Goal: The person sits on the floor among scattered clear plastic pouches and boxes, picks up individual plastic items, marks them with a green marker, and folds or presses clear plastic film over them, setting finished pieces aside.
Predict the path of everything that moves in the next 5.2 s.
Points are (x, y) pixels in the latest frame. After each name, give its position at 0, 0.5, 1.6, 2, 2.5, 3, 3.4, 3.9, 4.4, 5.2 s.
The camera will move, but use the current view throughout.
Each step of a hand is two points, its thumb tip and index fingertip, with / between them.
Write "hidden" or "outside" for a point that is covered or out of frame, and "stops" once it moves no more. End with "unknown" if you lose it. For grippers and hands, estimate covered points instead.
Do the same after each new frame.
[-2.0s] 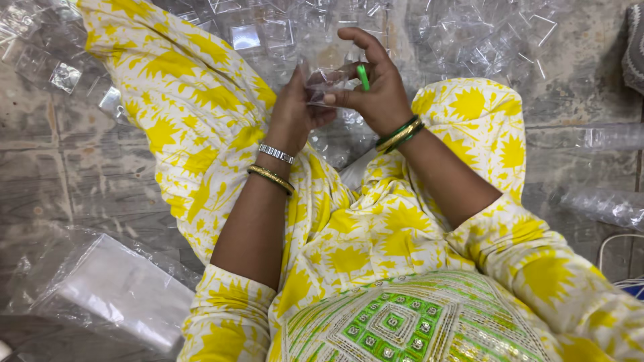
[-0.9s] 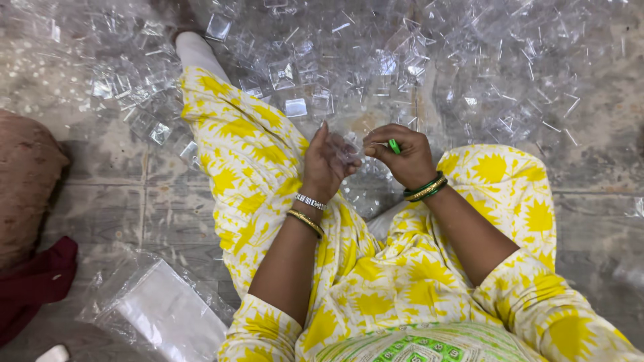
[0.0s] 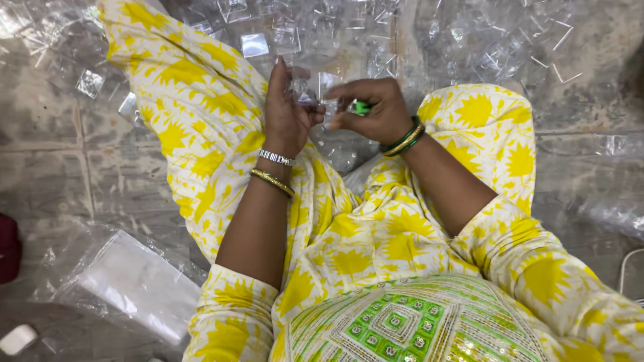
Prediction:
green craft knife: (361, 108) hidden (343, 108) (371, 75) (360, 83) (360, 84) (361, 84) (363, 85) (356, 98) (363, 86)
small clear plastic folding box: (314, 94) (313, 85) (299, 87) (321, 95) (301, 96) (302, 96) (316, 93) (332, 97) (332, 107) (326, 96)
left hand: (274, 63)/(302, 73) (298, 78)/(316, 87) (268, 73)/(278, 70) (306, 78)/(320, 78) (279, 76)/(287, 81) (273, 74)/(283, 80) (294, 69)/(299, 78) (308, 79)/(315, 88) (313, 87)/(319, 98) (307, 73)/(305, 107)
right hand: (337, 109)/(336, 91) (348, 69)/(350, 81) (345, 76)/(337, 111) (345, 73)/(348, 71) (333, 85)/(338, 101) (332, 85)/(331, 103) (339, 84)/(340, 81) (338, 90)/(335, 85) (332, 105)/(329, 100) (336, 94)/(335, 91)

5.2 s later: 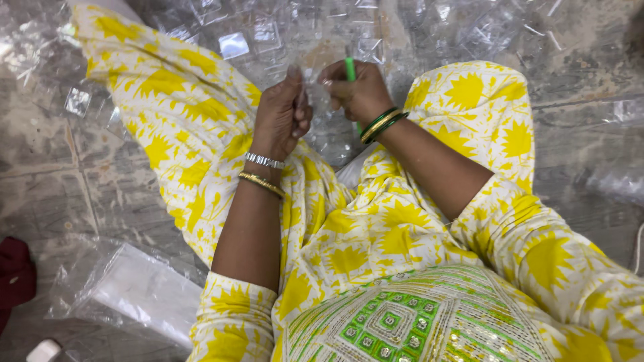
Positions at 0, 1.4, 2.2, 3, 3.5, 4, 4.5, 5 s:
green craft knife: (351, 73) outside (366, 74) (352, 75) (351, 74) (364, 63) (381, 63) (381, 64)
small clear plastic folding box: hidden hidden (335, 86) (316, 85) (318, 87) (319, 89) (331, 96) (341, 94)
left hand: (290, 67)/(293, 102) (303, 74)/(304, 77) (316, 66)/(314, 63) (297, 64)/(313, 84) (305, 65)/(310, 90) (298, 80)/(310, 87) (324, 100)/(321, 95) (333, 105)/(336, 97)
right hand: (325, 86)/(324, 82) outside (345, 73)/(342, 69) (327, 77)/(320, 74) (327, 78)/(321, 74) (337, 69)/(330, 68) (355, 74)/(349, 75) (359, 82)/(353, 77)

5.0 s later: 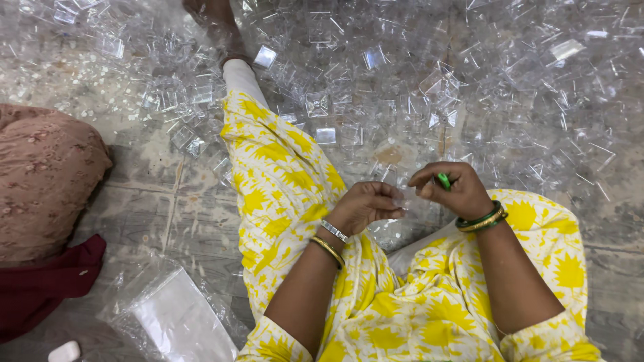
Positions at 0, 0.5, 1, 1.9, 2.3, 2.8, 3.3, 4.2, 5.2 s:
green craft knife: (444, 181) (430, 192) (427, 196) (424, 183) (412, 189) (404, 197) (406, 192) (419, 186) (427, 181)
small clear plastic folding box: (401, 194) (392, 195) (394, 196) (387, 183) (384, 188) (381, 183) (383, 181) (381, 182) (389, 182)
left hand: (391, 201)/(394, 194) (388, 207)/(390, 199) (390, 207)/(390, 199) (375, 188)/(373, 184) (373, 187)/(376, 188) (369, 183)/(373, 184) (373, 183)/(377, 187) (368, 176)/(371, 178) (377, 177)/(379, 185)
right hand: (421, 190)/(416, 185) (408, 193)/(405, 189) (415, 192)/(403, 187) (407, 177)/(403, 173) (403, 182)/(394, 177) (392, 191)/(388, 186) (394, 187)/(391, 182) (396, 182)/(398, 178) (404, 175)/(405, 173)

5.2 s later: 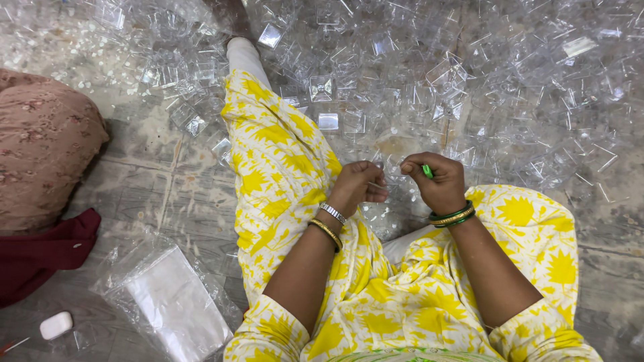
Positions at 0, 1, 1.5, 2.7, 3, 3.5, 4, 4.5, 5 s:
green craft knife: (428, 172) (411, 180) (413, 176) (422, 173) (424, 172) (430, 172) stops
small clear plastic folding box: (389, 172) (382, 168) (382, 173) (378, 169) (375, 170) (378, 151) (384, 160) stops
left hand: (378, 166)/(380, 174) (376, 174)/(374, 167) (371, 160)/(380, 163) (367, 146)/(375, 165) (357, 143)/(378, 165) (354, 146)/(367, 150) (366, 154)/(367, 155) (372, 158)/(376, 165) (369, 154)/(371, 160)
right hand: (406, 166)/(406, 163) (391, 175)/(392, 170) (394, 169)/(395, 166) (394, 171)/(390, 161) (395, 174)/(392, 166) (406, 160)/(405, 156) stops

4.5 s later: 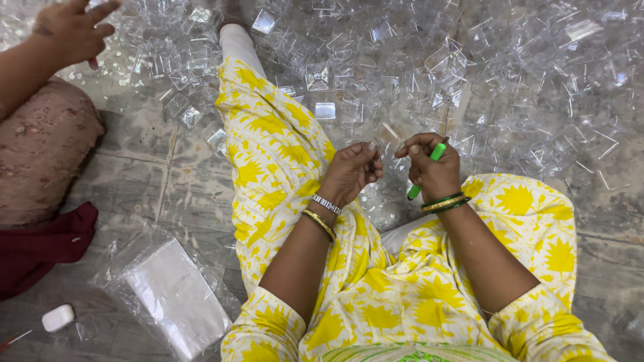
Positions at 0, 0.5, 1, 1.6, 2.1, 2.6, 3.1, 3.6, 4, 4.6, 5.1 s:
green craft knife: (432, 162) (430, 160) (427, 163) (438, 153) (496, 126) (605, 100) (431, 163) (410, 185) (404, 184) (497, 117) (486, 112)
small clear plastic folding box: (386, 146) (383, 146) (380, 152) (381, 150) (369, 155) (366, 155) (384, 162) (379, 163) (380, 162) (369, 162) (367, 159)
left hand: (371, 147)/(374, 154) (367, 144)/(369, 149) (366, 143)/(363, 156) (354, 137)/(363, 152) (351, 137)/(360, 148) (345, 132)/(359, 144) (364, 144)/(374, 152) (356, 137)/(373, 154) (357, 139)/(374, 158) (353, 136)/(363, 142) (348, 127)/(354, 146)
right hand: (411, 145)/(410, 143) (410, 147)/(408, 145) (407, 149)/(404, 147) (413, 148)/(411, 144) (498, 91)/(491, 81) (542, 32)/(514, 47) (408, 155)/(403, 151) (401, 155)/(385, 162) (401, 150)/(386, 170) (475, 101)/(459, 107) (445, 107)/(450, 98)

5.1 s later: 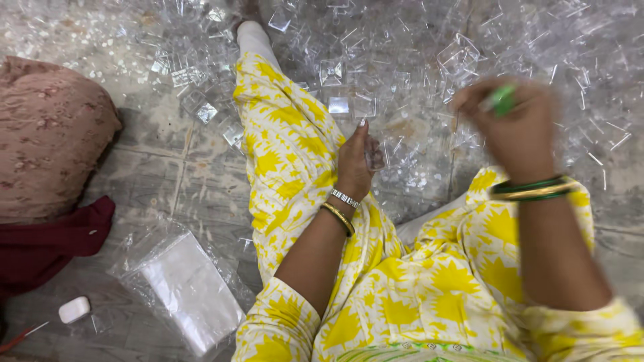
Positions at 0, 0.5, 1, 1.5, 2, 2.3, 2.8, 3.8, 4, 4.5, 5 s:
green craft knife: (501, 101) (439, 153) (437, 156) (419, 153) (420, 152) (420, 151) (405, 184) (486, 140) (483, 140) (495, 138) (500, 135)
small clear plastic folding box: (379, 153) (394, 159) (391, 156) (378, 156) (373, 162) (368, 154) (350, 151) hidden hidden hidden hidden
left hand: (361, 122)/(367, 141) (381, 133)/(381, 152) (378, 133)/(381, 146) (365, 129)/(369, 154) (356, 127)/(364, 151) (356, 128)/(366, 150) (336, 131)/(342, 150) (345, 134)/(345, 137) (347, 135)/(347, 136) stops
right hand: (461, 97)/(465, 88) (412, 155)/(414, 159) (410, 158)/(412, 159) (425, 145)/(412, 157) (406, 164)/(400, 167) (427, 143)/(414, 158) (384, 181)/(391, 181) (492, 145)/(482, 133) (494, 143)/(483, 131) (502, 142)/(491, 133) (506, 138)/(495, 125)

